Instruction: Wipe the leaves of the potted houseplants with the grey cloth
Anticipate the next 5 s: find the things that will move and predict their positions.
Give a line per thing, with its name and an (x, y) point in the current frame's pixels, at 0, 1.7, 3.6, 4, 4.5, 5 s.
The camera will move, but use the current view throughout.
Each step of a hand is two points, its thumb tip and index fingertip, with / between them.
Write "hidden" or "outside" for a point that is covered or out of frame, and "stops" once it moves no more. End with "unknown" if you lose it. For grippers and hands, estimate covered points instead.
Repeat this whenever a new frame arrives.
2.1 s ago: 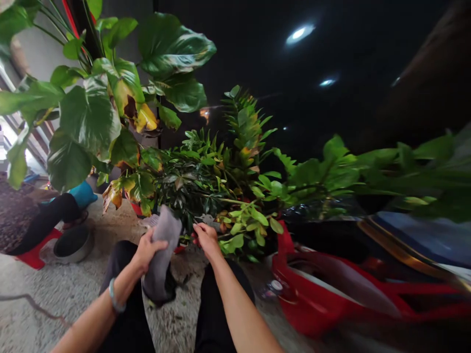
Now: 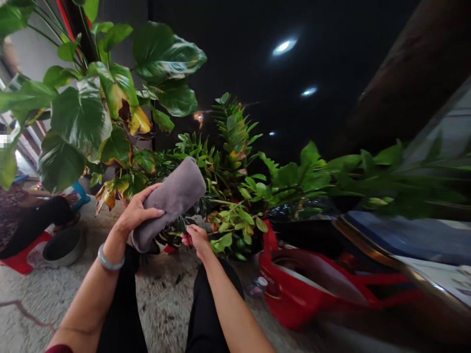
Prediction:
grey cloth with yellow underside: (171, 202) (139, 204) (167, 241) (162, 248) (152, 230) (135, 209)
left hand: (164, 213)/(164, 187) (140, 202)/(133, 193) (167, 234)/(170, 220) (168, 240)/(169, 231) (154, 222)/(152, 218) (138, 210)/(135, 207)

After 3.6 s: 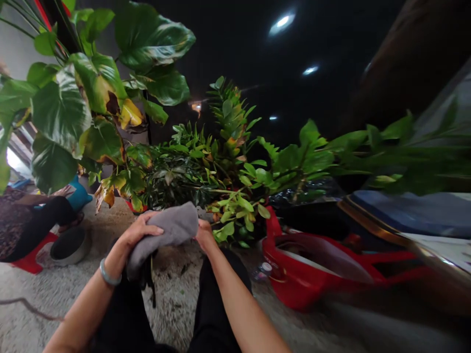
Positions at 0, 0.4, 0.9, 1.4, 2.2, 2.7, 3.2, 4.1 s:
grey cloth with yellow underside: (165, 234) (161, 242) (151, 224) (133, 205) (150, 271) (160, 262) (167, 261) (256, 297)
left hand: (164, 227)/(168, 214) (167, 234)/(168, 224) (152, 216)/(150, 212) (136, 206)/(133, 203) (152, 243)/(150, 234) (157, 241)/(157, 234) (169, 248)/(168, 237) (193, 266)/(201, 242)
right hand: (186, 219)/(186, 224) (186, 221)/(187, 226) (187, 219)/(187, 224) (185, 219)/(185, 223) (186, 221)/(187, 226) (187, 219)/(190, 225) (190, 219)/(191, 225) (277, 287)/(283, 271)

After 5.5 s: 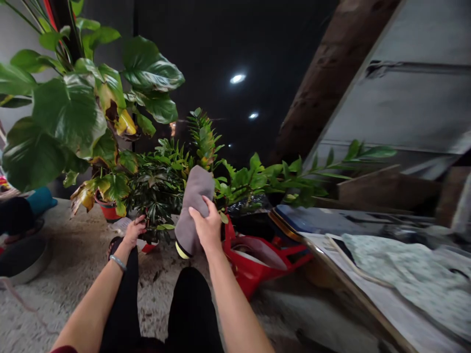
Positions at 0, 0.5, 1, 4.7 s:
grey cloth with yellow underside: (194, 210) (191, 201) (191, 218) (151, 250)
left hand: (146, 227)/(147, 217) (146, 228)/(147, 220) (146, 228)/(146, 221) (134, 221)/(134, 210)
right hand: (191, 211)/(199, 200) (188, 204)/(196, 193) (184, 223)/(199, 207) (146, 237)/(142, 222)

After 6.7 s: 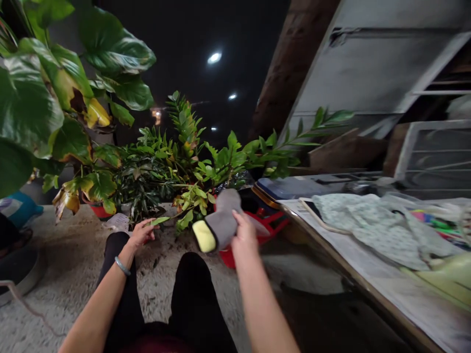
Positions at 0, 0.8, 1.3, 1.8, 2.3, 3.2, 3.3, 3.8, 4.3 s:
grey cloth with yellow underside: (219, 223) (189, 278) (180, 262) (196, 241) (207, 220) (169, 267) (176, 239) (166, 259) (157, 263)
left hand: (154, 225)/(156, 219) (149, 222)/(151, 219) (150, 223)/(151, 220) (152, 223)/(153, 219) (154, 223)/(154, 220) (147, 225)/(146, 223) (143, 224)/(140, 221) (139, 219)/(140, 210) (140, 217)/(141, 209)
right hand: (228, 211)/(229, 205) (191, 249)/(192, 237) (183, 245)/(184, 231) (201, 227)/(201, 223) (212, 211)/(214, 207) (170, 245)/(170, 229) (175, 229)/(177, 213) (163, 235)/(165, 223) (156, 231)/(159, 218)

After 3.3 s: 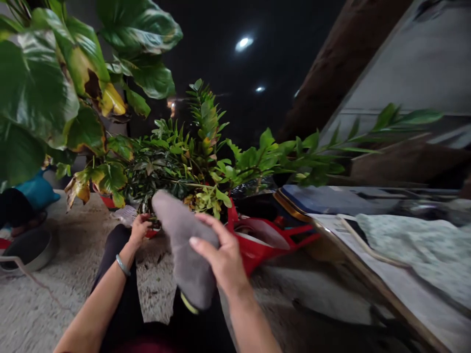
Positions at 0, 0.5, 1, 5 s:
grey cloth with yellow underside: (188, 249) (174, 268) (164, 270) (136, 249)
left hand: (150, 222)/(148, 219) (147, 217)/(149, 207) (148, 214)/(149, 206) unknown
right hand: (188, 239)/(191, 220) (173, 241)/(176, 227) (165, 234)/(169, 220) (133, 234)/(129, 222)

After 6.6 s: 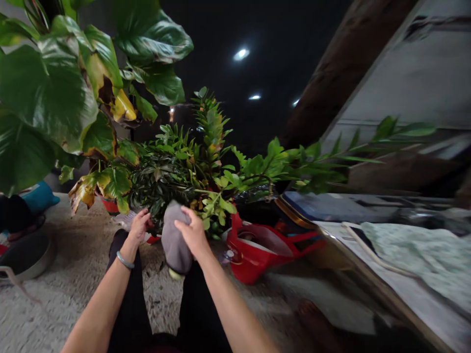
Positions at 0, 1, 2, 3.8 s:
grey cloth with yellow underside: (176, 238) (271, 267) (223, 300) (225, 292)
left hand: (152, 214)/(149, 212) (170, 225)/(168, 219) (170, 226)/(168, 224) (150, 226)/(148, 217)
right hand: (176, 220)/(178, 206) (282, 246)/(278, 235) (228, 274)/(224, 255) (226, 275)/(221, 251)

